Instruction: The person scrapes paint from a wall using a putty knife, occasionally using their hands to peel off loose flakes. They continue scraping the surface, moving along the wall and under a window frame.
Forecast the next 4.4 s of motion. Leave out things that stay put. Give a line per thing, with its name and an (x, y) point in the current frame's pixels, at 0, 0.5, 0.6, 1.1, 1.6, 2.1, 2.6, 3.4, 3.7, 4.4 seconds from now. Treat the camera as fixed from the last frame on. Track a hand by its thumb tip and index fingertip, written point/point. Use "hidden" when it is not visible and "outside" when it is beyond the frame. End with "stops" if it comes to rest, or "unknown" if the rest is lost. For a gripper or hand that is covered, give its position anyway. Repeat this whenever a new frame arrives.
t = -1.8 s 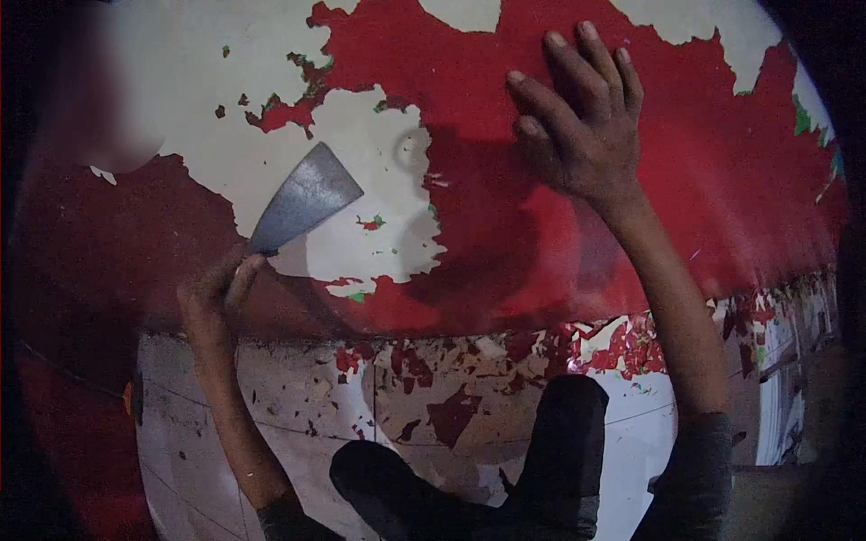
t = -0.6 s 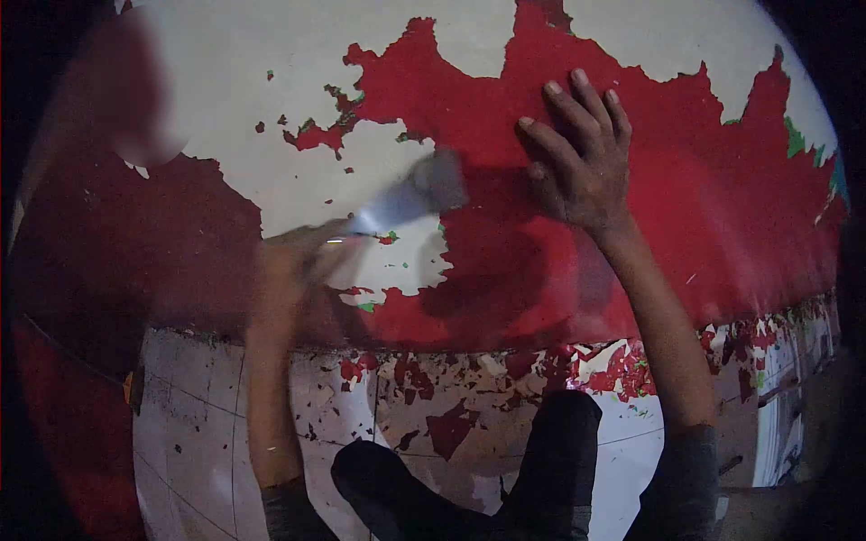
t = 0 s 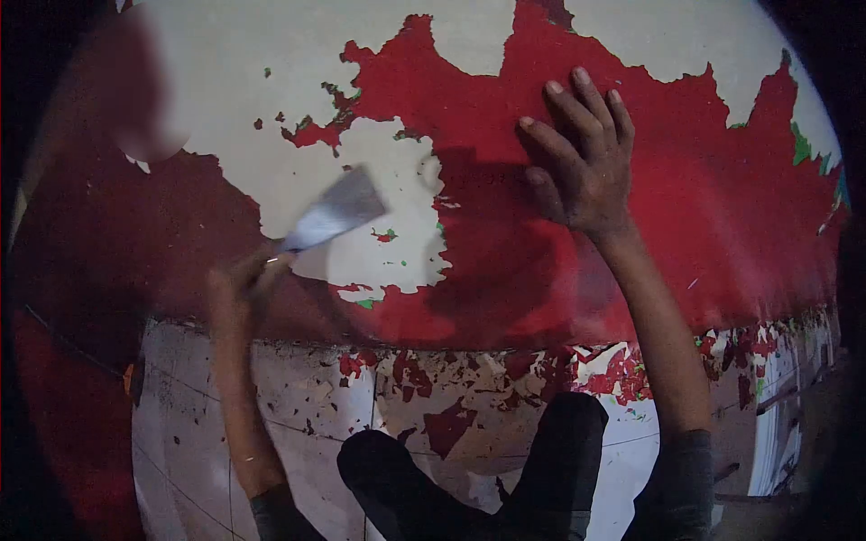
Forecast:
metal putty knife: (319, 225) (384, 176) (330, 197) (326, 219) (344, 125) (386, 212) (354, 182) (361, 185) (363, 170) (400, 240)
left hand: (295, 262)/(291, 243) (323, 233)/(315, 219) (307, 245)/(297, 233) (306, 258)/(302, 250) (340, 205)/(357, 211) (375, 249)/(396, 277) (363, 244)/(382, 260) (364, 249)/(390, 254) (368, 251)/(388, 255) (400, 282)/(414, 285)
right hand: (520, 167)/(523, 121) (521, 166)/(524, 121) (521, 166)/(524, 121) (523, 162)/(527, 122) (525, 157)/(528, 121) (525, 154)/(530, 123) (529, 149)/(530, 125) (532, 145)/(530, 125) unknown

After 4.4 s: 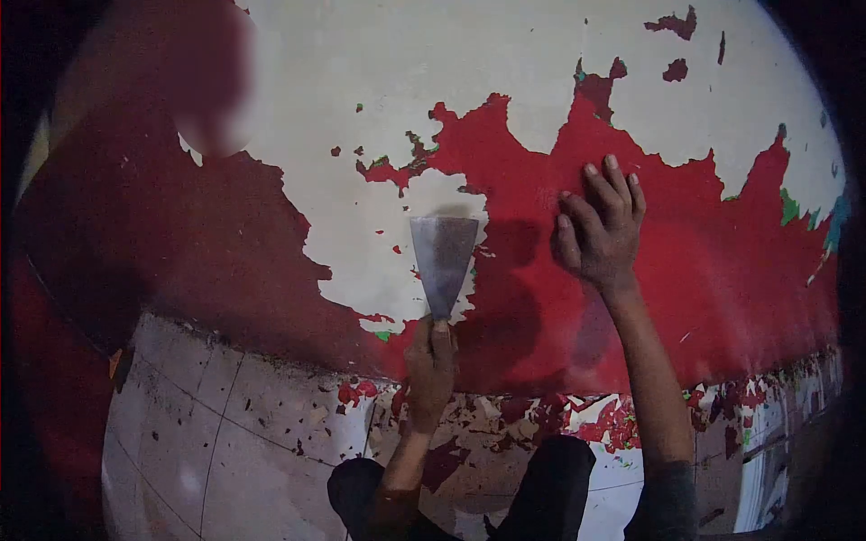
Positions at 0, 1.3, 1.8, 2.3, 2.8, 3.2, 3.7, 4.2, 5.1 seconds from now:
metal putty knife: (441, 279) (438, 192) (413, 358) (537, 377) (693, 297) (709, 289) (824, 243) hidden (812, 172)
left hand: (438, 315)/(447, 320) (437, 258)/(455, 271) (427, 409)/(433, 404) (524, 418)/(519, 385) (626, 209)/(647, 175) (626, 209)/(643, 177) (626, 209)/(654, 175) (716, 204)/(739, 170) (732, 210)/(750, 170)
right hand: (565, 211)/(565, 197) (564, 214)/(566, 198) (519, 315)/(523, 283) (529, 425)/(523, 402) (682, 344)/(674, 329) (702, 330)/(705, 313) (833, 295)/(835, 275) unknown

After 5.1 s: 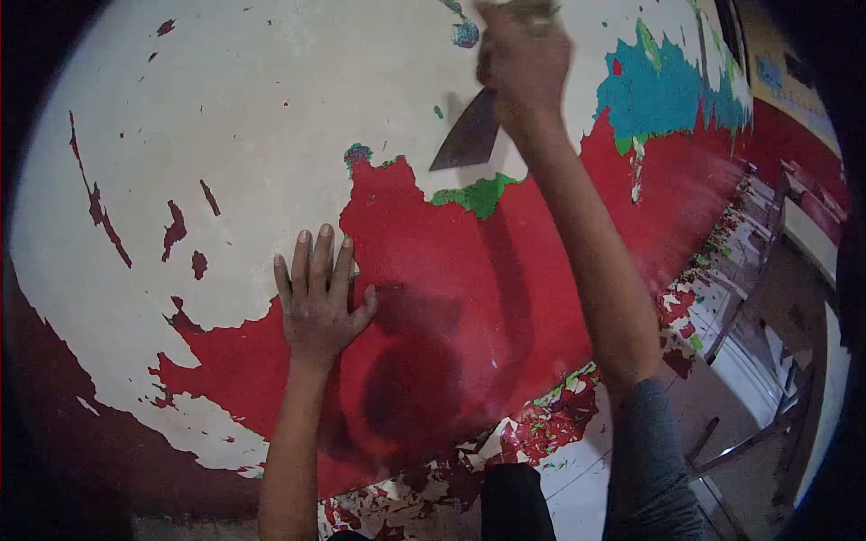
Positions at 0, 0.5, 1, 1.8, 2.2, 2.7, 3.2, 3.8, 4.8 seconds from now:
metal putty knife: (476, 124) (465, 141) (501, 134) (525, 127) (528, 135) (428, 109) (394, 87) (358, 86) (370, 87)
right hand: (454, 55)/(454, 29) (458, 3)/(471, 20) (495, 38)/(498, 28) (519, 49)/(524, 52) (522, 48)/(525, 50) outside outside outside outside

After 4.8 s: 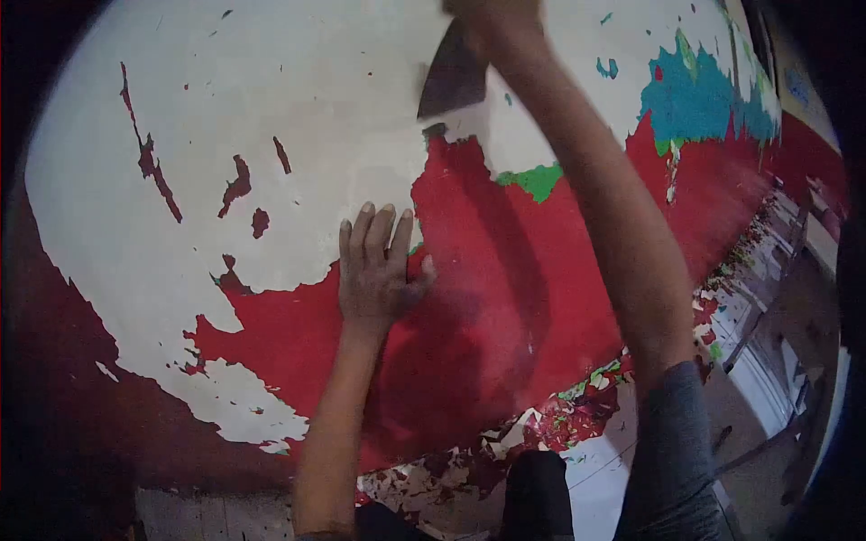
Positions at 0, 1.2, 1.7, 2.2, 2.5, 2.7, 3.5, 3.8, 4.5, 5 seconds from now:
metal putty knife: (457, 68) (446, 84) (455, 87) (466, 68) (461, 77) (450, 94) (446, 62) (439, 82) (445, 81) (431, 97)

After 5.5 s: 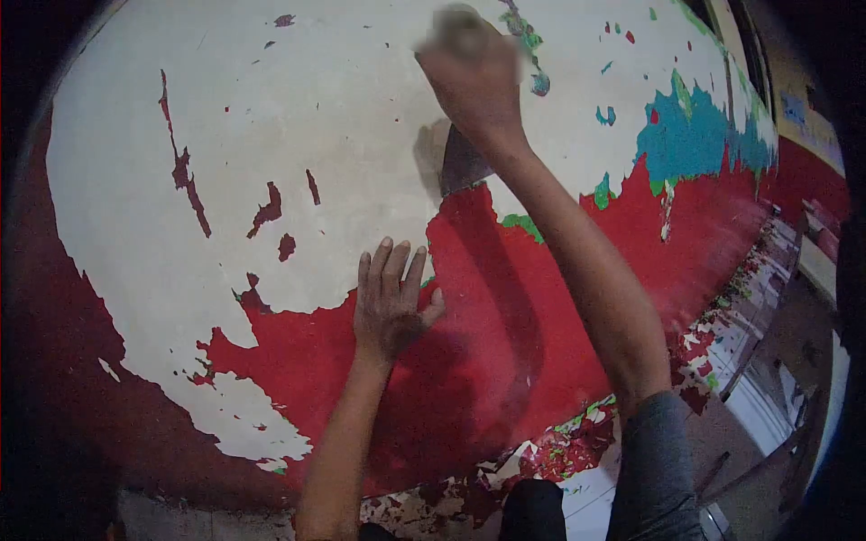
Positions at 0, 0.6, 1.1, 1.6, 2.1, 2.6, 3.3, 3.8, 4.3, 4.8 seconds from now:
metal putty knife: (461, 157) (454, 159) (469, 146) (462, 169) (461, 165) (468, 253) (427, 513) outside hidden (785, 314)
right hand: (434, 43)/(450, 42) (414, 45)/(431, 42) (429, 48)/(444, 48) (432, 48)/(437, 43) (408, 77)/(415, 65) (423, 173)/(438, 155) (416, 511)/(427, 505) outside unknown

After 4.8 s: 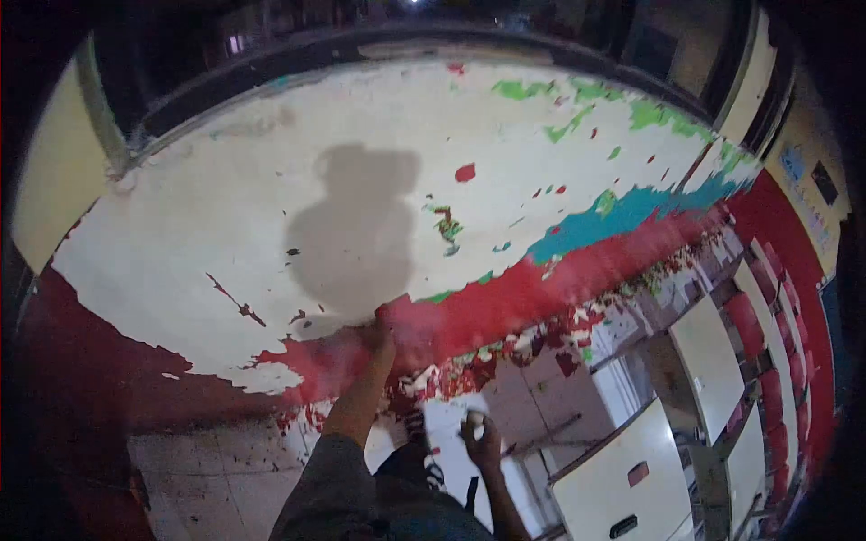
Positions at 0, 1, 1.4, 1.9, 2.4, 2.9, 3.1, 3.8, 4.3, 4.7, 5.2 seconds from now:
metal putty knife: (476, 423) (445, 346) (466, 316) (465, 288) (453, 251) (394, 254) (408, 247) (271, 208) (250, 218) (251, 210) (263, 219)
left hand: (377, 316)/(378, 325) (411, 360)/(404, 355) (403, 329)/(399, 329) (413, 310)/(418, 311) (384, 278)/(366, 272) (342, 221)/(348, 174) (294, 186)/(290, 155) (199, 261)/(199, 258) (169, 252)/(169, 248) (150, 236)/(147, 232) (156, 237)/(153, 233)
right hand: (464, 423)/(473, 415) (474, 374)/(462, 365) (500, 353)/(482, 343) (505, 326)/(486, 311) (481, 288)/(474, 292) (401, 309)/(399, 295) (398, 312)/(402, 290) (274, 252)/(288, 210) (246, 265)/(266, 222) (234, 262)/(271, 224) (246, 266)/(282, 231)

